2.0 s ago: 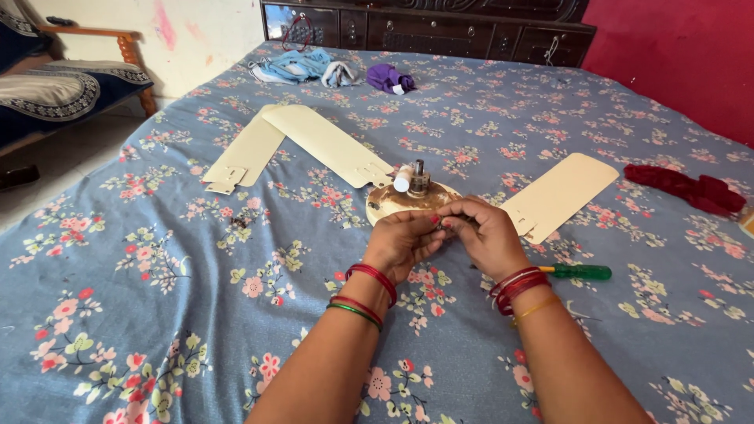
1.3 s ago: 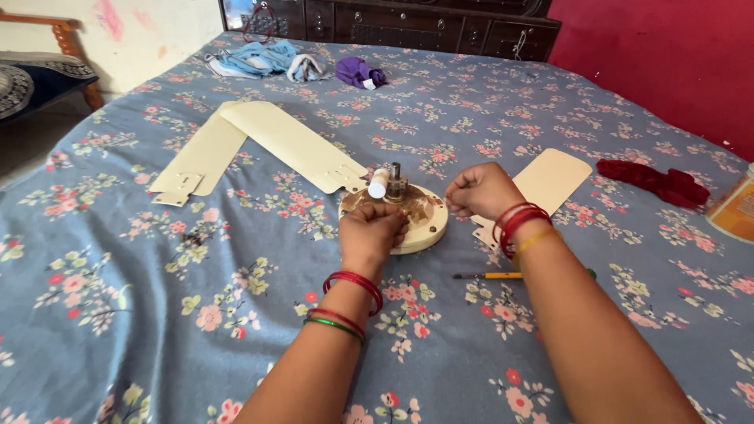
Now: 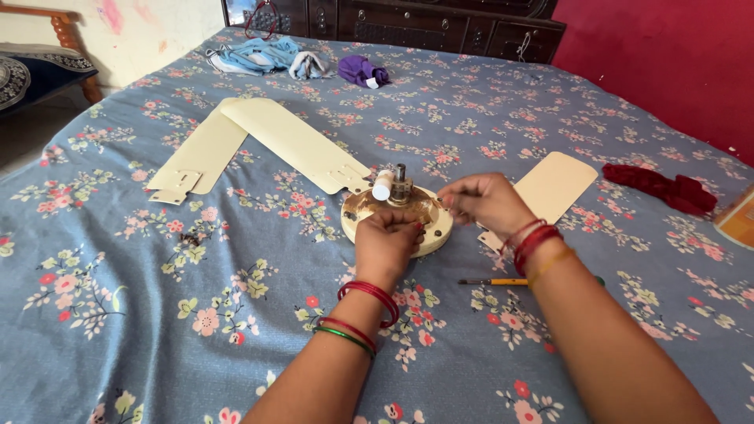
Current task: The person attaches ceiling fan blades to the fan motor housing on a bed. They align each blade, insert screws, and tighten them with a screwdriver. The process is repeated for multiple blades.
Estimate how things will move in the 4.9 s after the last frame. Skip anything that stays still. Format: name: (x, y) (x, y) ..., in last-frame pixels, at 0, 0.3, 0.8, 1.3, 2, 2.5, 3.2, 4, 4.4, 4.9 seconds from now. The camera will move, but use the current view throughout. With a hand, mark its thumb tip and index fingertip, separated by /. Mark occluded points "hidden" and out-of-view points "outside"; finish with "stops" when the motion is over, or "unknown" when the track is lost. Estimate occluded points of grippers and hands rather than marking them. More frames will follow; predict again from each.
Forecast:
left hand: (418, 223)/(416, 220) (409, 218)/(414, 212) (404, 216)/(412, 209) (415, 221)/(417, 214) (416, 223)/(417, 217) (418, 224)/(417, 217) (417, 226)/(418, 219) (433, 241)/(433, 233) (424, 241)/(426, 234) (432, 249)/(432, 240)
right hand: (448, 198)/(441, 196) (435, 225)/(431, 213) (434, 226)/(435, 220) (438, 226)/(433, 217) (456, 214)/(447, 207) (454, 212)/(447, 206) (498, 219)/(489, 214) (515, 213)/(526, 219) (537, 194)/(537, 198) (507, 201)/(506, 201)

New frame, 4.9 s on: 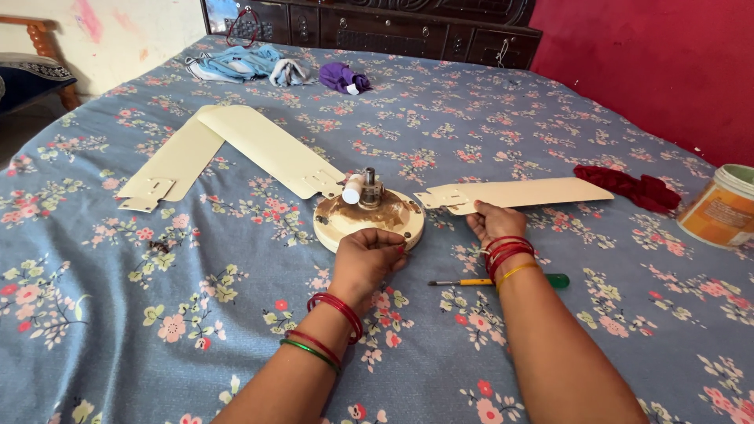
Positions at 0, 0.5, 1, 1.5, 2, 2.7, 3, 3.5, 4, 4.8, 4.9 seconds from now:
cream fan blade: (516, 193) (509, 195) (510, 196) (508, 200) (505, 181) (505, 181) (505, 181) (505, 181) (505, 181) (508, 214) (513, 215)
left hand: (401, 250)/(401, 241) (402, 250)/(401, 241) (402, 249)/(402, 241) (402, 245)/(403, 237) (393, 217)/(392, 209) (422, 170)/(425, 172) (416, 193)/(420, 195) (418, 259)/(424, 259) (412, 281)/(423, 276) (470, 328)/(457, 312) (464, 305)/(455, 297)
right hand: (478, 201)/(478, 201) (470, 205)/(469, 206) (467, 206)/(466, 206) (476, 213)/(481, 220) (410, 232)/(405, 220) (435, 171)/(433, 173) (429, 178)/(427, 181) (426, 209)/(424, 207) (414, 209)/(408, 208) (443, 209)/(439, 207) (447, 213)/(443, 208)

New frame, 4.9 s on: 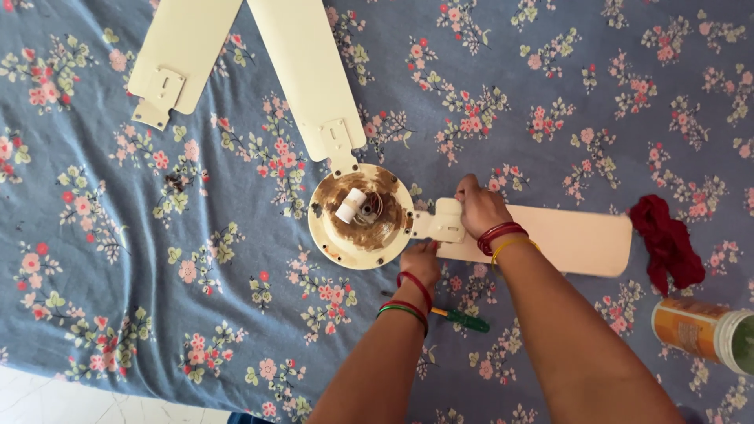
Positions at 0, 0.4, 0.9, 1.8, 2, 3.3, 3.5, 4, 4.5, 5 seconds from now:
cream fan blade: (528, 237) (528, 250) (524, 245) (524, 251) (522, 252) (525, 252) (524, 255) (523, 259) (523, 246) (522, 246)
left hand: (438, 258)/(437, 243) (432, 242)/(435, 247) (430, 245)/(433, 251) (433, 245)/(435, 249) (433, 245)/(436, 250) (437, 251)/(442, 252) (426, 256)/(434, 257) (413, 251)/(429, 249) (433, 251)/(437, 256) (424, 243)/(431, 240)
right hand: (465, 202)/(466, 192) (462, 201)/(462, 193) (443, 195)/(444, 193) (417, 220)/(414, 214) (416, 217)/(413, 216) (416, 220)/(420, 212) (431, 224)/(433, 217) (421, 264)/(417, 255) (436, 220)/(432, 220) (418, 235)/(418, 227)

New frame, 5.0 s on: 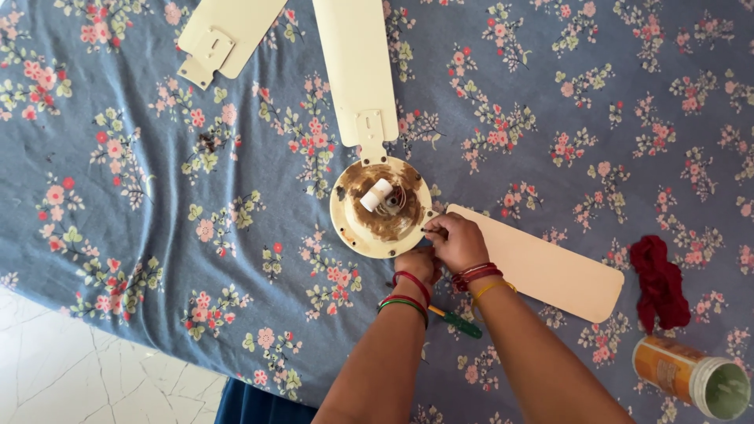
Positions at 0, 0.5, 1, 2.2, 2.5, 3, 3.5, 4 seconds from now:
left hand: (428, 247)/(436, 244) (435, 257)/(444, 257) (432, 275)/(433, 274) (429, 264)/(430, 266) (430, 256)/(435, 256) (419, 251)/(431, 245) (431, 259)/(433, 256) (428, 260)/(432, 263)

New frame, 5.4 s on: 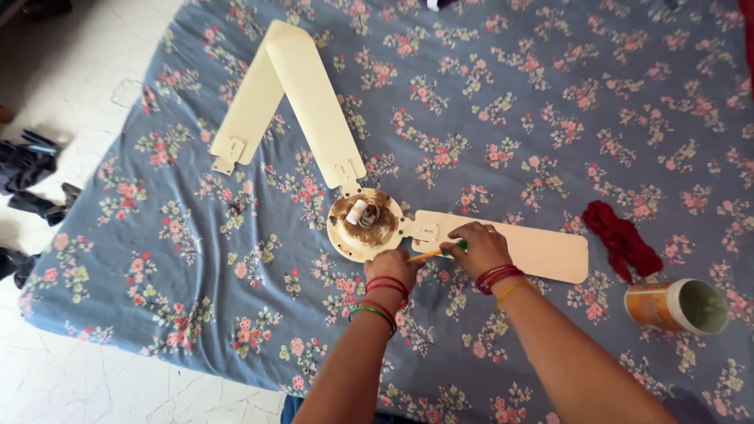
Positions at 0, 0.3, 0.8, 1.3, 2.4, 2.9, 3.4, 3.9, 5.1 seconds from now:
green-handled yellow screwdriver: (437, 251) (447, 247) (448, 231) (425, 235) (418, 237) (410, 234) stops
left hand: (423, 262)/(408, 265) (425, 252)/(412, 253) (431, 256)/(428, 235) (361, 265)/(359, 223) (366, 266)/(368, 238) (360, 259)/(365, 230) (362, 252)/(368, 236) (370, 246)/(375, 233) (375, 257)/(375, 239)
right hand: (445, 248)/(455, 239) (460, 258)/(462, 243) (467, 239)/(465, 230) (435, 238)/(442, 233) (429, 238)/(434, 235) (425, 227)/(425, 232) (424, 224)/(433, 225) (415, 232)/(416, 234) (426, 235)/(427, 237)

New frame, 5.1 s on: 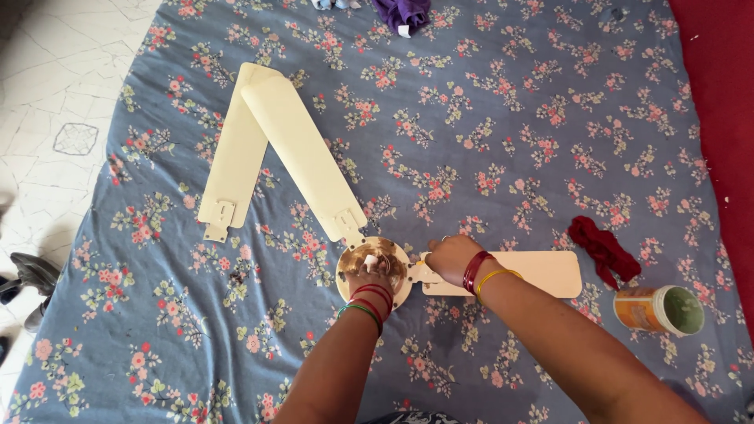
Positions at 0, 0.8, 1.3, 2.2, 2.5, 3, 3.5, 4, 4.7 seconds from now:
right hand: (443, 263)/(443, 264) (428, 261)/(419, 256) (438, 260)/(433, 256) (435, 265)/(432, 262) (435, 253)/(436, 244) (437, 255)/(430, 252) (431, 255)/(435, 249) (440, 252)/(427, 245) (434, 248)/(440, 243)

